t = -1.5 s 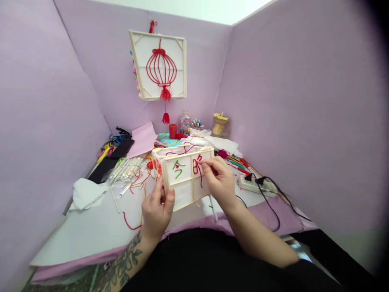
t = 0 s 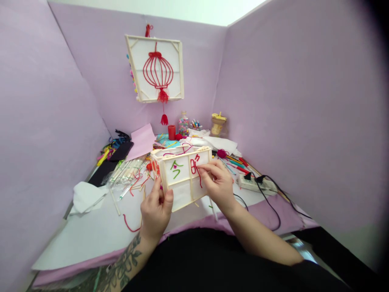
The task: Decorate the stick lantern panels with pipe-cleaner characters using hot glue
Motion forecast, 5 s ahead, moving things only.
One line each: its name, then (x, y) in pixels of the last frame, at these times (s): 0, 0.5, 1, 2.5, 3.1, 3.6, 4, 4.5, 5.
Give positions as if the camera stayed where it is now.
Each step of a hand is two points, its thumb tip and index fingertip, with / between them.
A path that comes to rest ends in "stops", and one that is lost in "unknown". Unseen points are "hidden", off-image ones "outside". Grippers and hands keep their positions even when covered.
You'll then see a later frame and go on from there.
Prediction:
short red pipe-cleaner strand: (199, 174) (199, 174) (199, 174) (202, 165) stops
right hand: (201, 169)/(196, 169) (201, 169)/(196, 168) (202, 167)/(197, 165) (209, 166)/(203, 166) (202, 166)/(202, 167) (206, 168)/(203, 168) (208, 171)/(203, 169) (207, 163)/(209, 165) (213, 171)/(208, 169)

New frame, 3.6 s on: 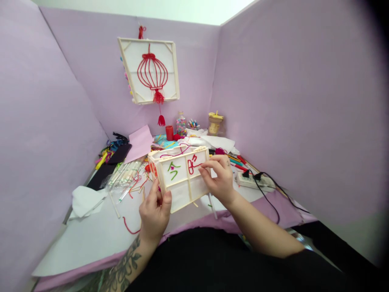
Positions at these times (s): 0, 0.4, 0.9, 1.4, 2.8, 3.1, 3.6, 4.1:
right hand: (202, 168)/(200, 168) (205, 171)/(200, 169) (204, 163)/(207, 165) (210, 170)/(205, 169) (208, 169)/(203, 166) (210, 164)/(206, 158) (205, 166)/(201, 162) (203, 158)/(203, 157)

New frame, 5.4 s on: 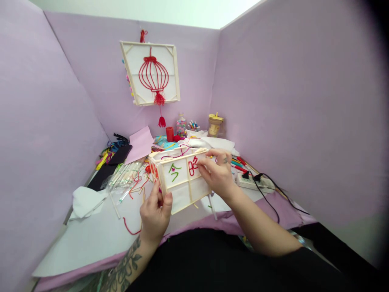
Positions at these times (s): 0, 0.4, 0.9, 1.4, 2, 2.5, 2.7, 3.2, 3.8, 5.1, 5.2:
right hand: (200, 163)/(199, 165) (200, 162)/(198, 163) (207, 169)/(203, 166) (206, 166)/(201, 164) (208, 166)/(202, 164) (205, 167)/(199, 165) (204, 168)/(199, 165) (203, 168)/(197, 166) (201, 168)/(196, 167) (230, 166)/(234, 169) (235, 164)/(241, 171)

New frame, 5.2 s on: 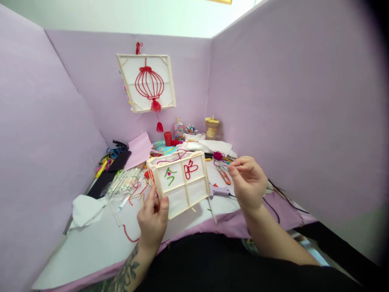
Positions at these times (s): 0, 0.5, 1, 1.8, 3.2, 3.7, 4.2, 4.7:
right hand: (230, 167)/(237, 174) (225, 179)/(229, 182) (216, 175)/(217, 179) (197, 188)/(193, 185) (204, 190)/(205, 186) (198, 185)/(197, 180) (200, 176)/(198, 172) (205, 175)/(198, 173)

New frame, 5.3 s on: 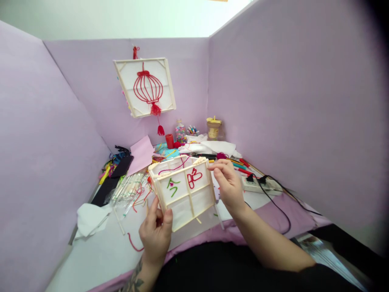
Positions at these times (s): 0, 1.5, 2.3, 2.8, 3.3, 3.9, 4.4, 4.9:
right hand: (214, 170)/(207, 170) (202, 184)/(196, 180) (201, 193)/(201, 195) (211, 193)/(208, 192) (210, 190)/(210, 191) (204, 185)/(199, 184) (202, 187)/(195, 180) (202, 187)/(195, 180)

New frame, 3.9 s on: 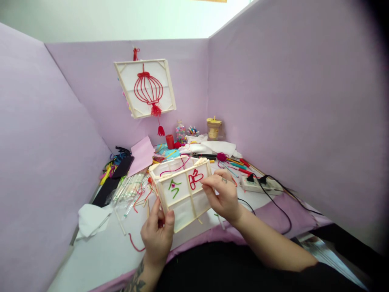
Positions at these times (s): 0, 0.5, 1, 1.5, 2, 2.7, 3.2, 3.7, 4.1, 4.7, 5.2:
right hand: (205, 185)/(199, 184) (202, 187)/(195, 180) (202, 187)/(195, 180) (208, 185)/(212, 188) (216, 181)/(217, 182) (212, 183)/(207, 179) (217, 177)/(216, 177) (212, 175)/(211, 174) (212, 177)/(210, 176) (218, 174)/(216, 172) (209, 185)/(202, 183)

